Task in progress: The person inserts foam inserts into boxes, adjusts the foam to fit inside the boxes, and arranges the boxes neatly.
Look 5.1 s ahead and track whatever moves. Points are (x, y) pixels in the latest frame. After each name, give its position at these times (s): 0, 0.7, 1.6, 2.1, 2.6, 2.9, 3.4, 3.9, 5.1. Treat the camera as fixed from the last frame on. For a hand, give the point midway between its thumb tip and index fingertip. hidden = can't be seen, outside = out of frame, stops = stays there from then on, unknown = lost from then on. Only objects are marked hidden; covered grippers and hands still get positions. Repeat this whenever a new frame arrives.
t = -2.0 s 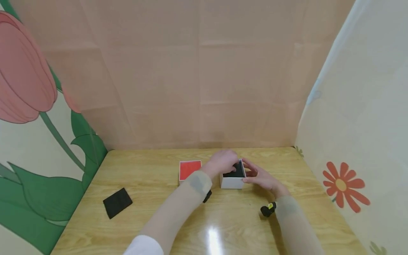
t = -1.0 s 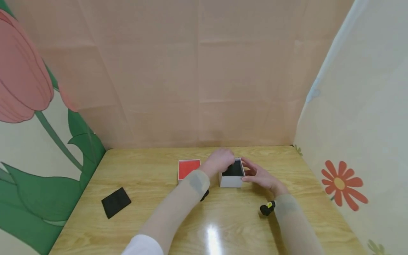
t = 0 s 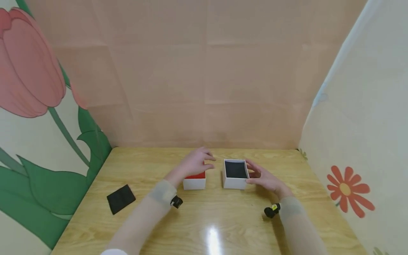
black square foam insert: (121, 199) (121, 199) (121, 198) (119, 197) (120, 196) (120, 196) (125, 192) (134, 185) (160, 173)
left hand: (222, 165) (169, 168) (133, 197) (129, 198) (129, 197) (129, 197) (134, 193) (143, 185) (167, 172)

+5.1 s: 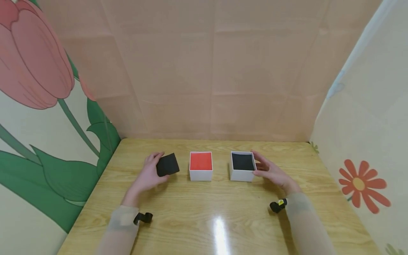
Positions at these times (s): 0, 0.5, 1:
black square foam insert: (166, 165) (168, 164) (176, 159)
left hand: (174, 164) (176, 164) (184, 159)

